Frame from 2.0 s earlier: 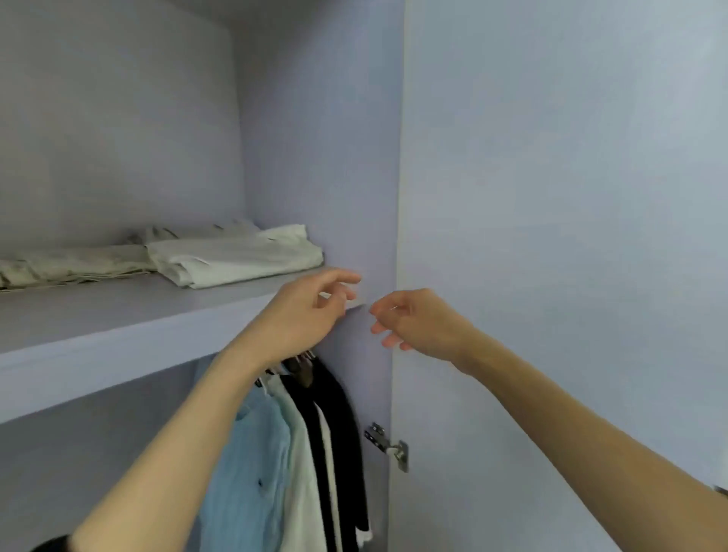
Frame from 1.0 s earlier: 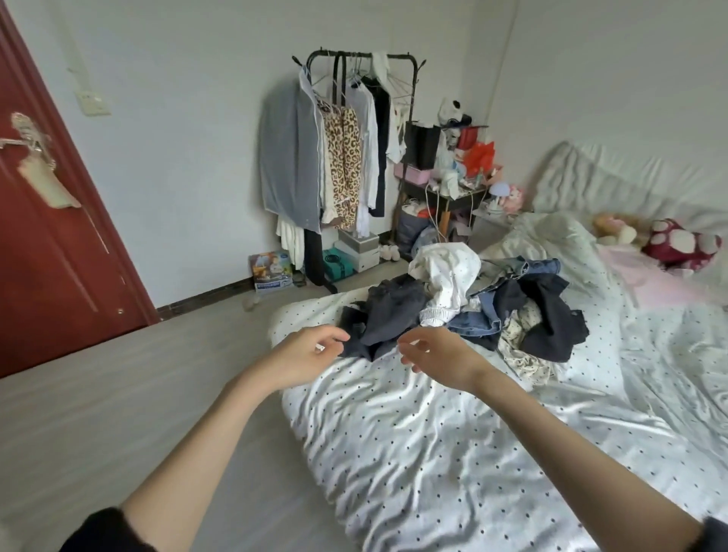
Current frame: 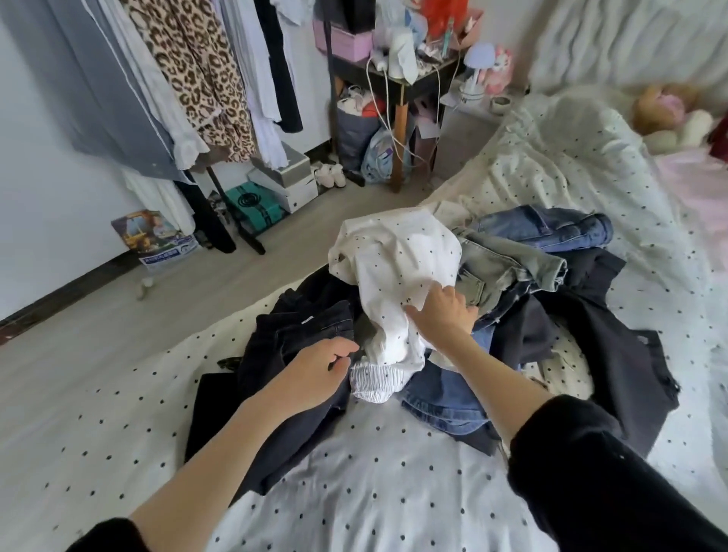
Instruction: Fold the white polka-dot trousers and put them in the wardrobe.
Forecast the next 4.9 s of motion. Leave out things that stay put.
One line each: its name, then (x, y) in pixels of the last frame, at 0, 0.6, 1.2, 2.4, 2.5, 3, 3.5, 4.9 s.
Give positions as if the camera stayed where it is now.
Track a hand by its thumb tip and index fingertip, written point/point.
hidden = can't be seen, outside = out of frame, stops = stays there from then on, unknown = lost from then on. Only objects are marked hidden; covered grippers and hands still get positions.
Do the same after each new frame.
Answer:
white polka-dot trousers: (395, 290) (454, 349) outside (428, 455) (419, 466) (389, 517) (408, 486) hidden
left hand: (344, 353)/(357, 340) (415, 366)/(429, 277) outside (370, 422)/(363, 426) (340, 459)/(332, 470) (327, 443)/(311, 456) (362, 391)/(348, 386) unknown
right hand: (409, 302)/(433, 293) (506, 339)/(496, 346) unknown

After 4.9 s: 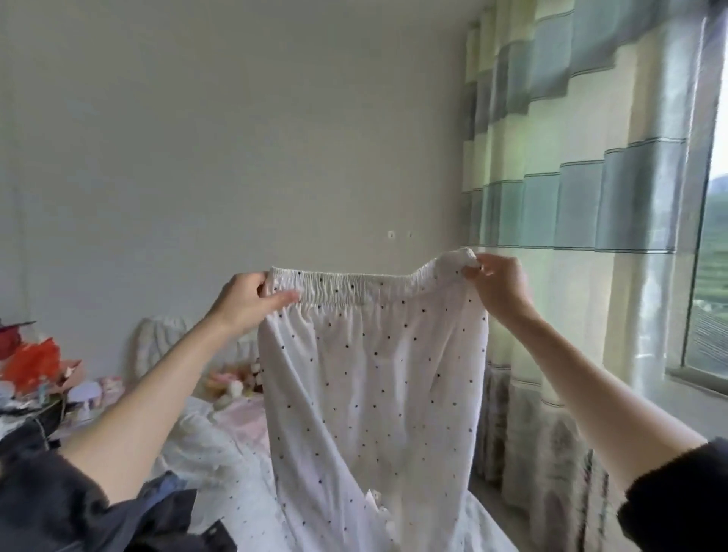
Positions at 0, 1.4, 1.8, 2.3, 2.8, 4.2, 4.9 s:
white polka-dot trousers: (375, 404) outside outside outside outside outside outside
left hand: (301, 287)/(270, 302) outside outside outside outside outside outside
right hand: (464, 270)/(462, 270) outside outside outside outside outside outside

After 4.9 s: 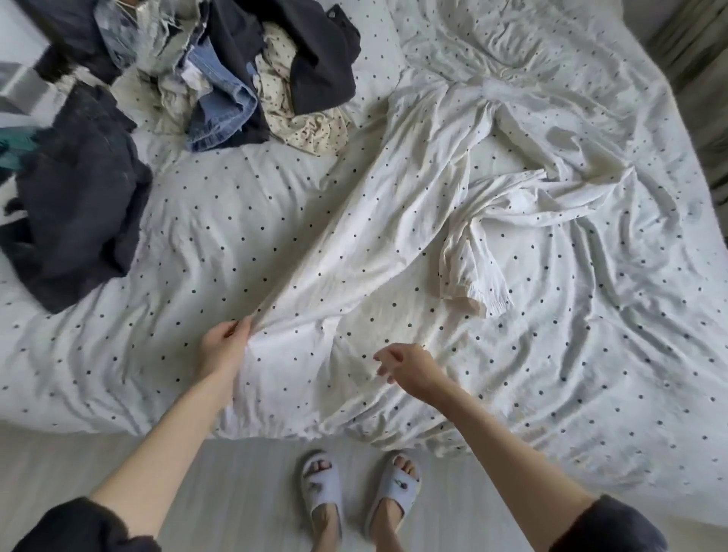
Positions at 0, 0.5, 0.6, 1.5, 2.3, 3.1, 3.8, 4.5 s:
white polka-dot trousers: (415, 211) (398, 228) (396, 230) (417, 252) (450, 211) (525, 294) (565, 353) (487, 295)
left hand: (247, 313)/(252, 323) (249, 353)/(245, 356) (246, 357)/(245, 363) (283, 423)/(282, 399) (460, 322)/(444, 310) (492, 456)/(481, 466) (549, 533)/outside (363, 495)/(362, 481)
right hand: (381, 351)/(378, 365) (335, 358)/(341, 371) (353, 368)/(354, 378) (435, 492)/(431, 503) (498, 314)/(497, 320) (602, 539)/(606, 520) outside (500, 526)/(489, 479)

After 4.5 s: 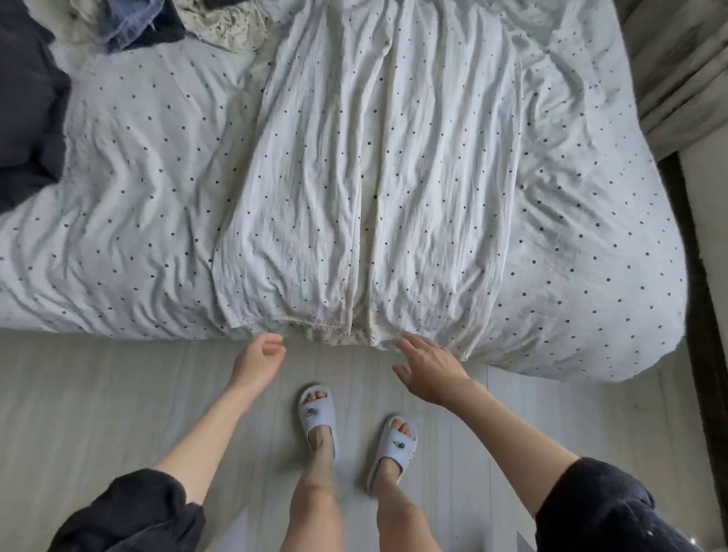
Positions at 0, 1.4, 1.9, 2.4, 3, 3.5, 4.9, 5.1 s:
white polka-dot trousers: (381, 165) (423, 152) (438, 171) (437, 175) (444, 154) (433, 135) (454, 64) (454, 74)
left hand: (280, 349)/(282, 342) (419, 240)/(424, 224) (477, 280)/(485, 265) (417, 268)/(434, 259) (403, 197)/(411, 180) (385, 54)/(391, 61) outside (458, 12)/(461, 9)
right hand: (393, 361)/(391, 332) (472, 246)/(456, 247) (493, 237)/(486, 252) (489, 245)/(496, 254) (492, 208)/(496, 216) (429, 69)/(428, 83) (495, 11)/(501, 29) (509, 25)/(522, 23)

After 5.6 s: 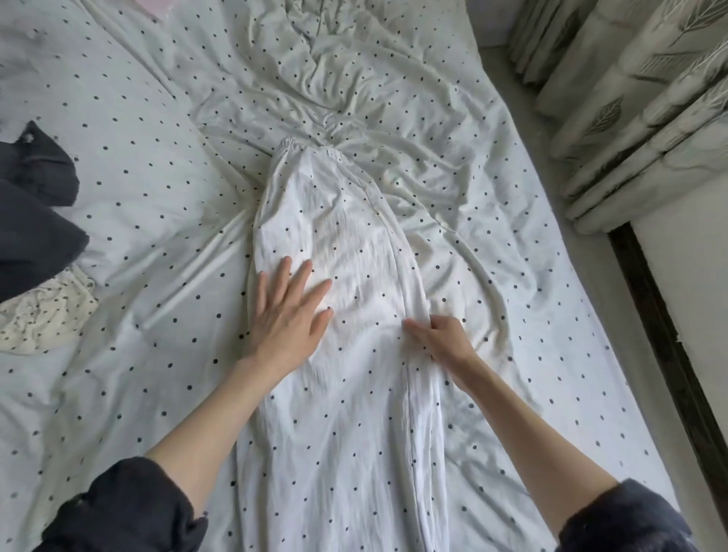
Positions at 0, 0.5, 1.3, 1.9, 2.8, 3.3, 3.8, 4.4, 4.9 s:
white polka-dot trousers: (347, 347) (342, 374) (350, 461) (354, 501) outside outside (341, 454) (343, 460) (342, 372)
left hand: (327, 307)/(327, 277) (293, 352)/(297, 318) outside outside outside outside outside outside (241, 442)/(251, 403)
right hand: (402, 321)/(412, 338) (415, 367)/(429, 392) outside outside outside outside outside outside (401, 385)/(393, 349)

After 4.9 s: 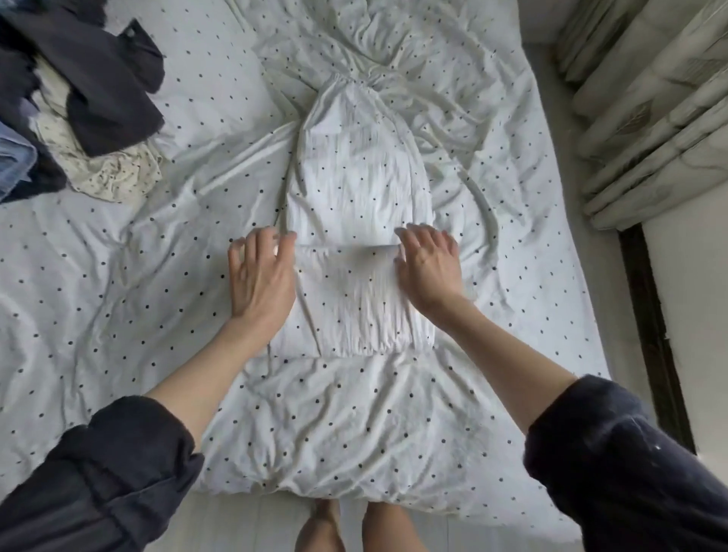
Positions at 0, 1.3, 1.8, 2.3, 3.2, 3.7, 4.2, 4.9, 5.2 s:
white polka-dot trousers: (356, 233) (354, 227) (357, 228) (357, 236) (358, 220) (361, 213) (361, 213) (369, 270) (384, 243)
left hand: (271, 269)/(283, 242) (296, 239)/(295, 234) (306, 370)/(322, 315) (282, 340)/(321, 304) (306, 234)/(310, 241) (325, 312)/(332, 260) (314, 295)/(332, 264) (303, 321)/(326, 331) (310, 239)/(338, 203)
right hand: (400, 253)/(398, 228) (422, 247)/(426, 262) (382, 361)/(393, 306) (429, 367)/(412, 331) (456, 280)/(439, 274) (388, 329)/(396, 275) (412, 310)/(402, 271) (447, 357)/(434, 363) (448, 231)/(454, 197)

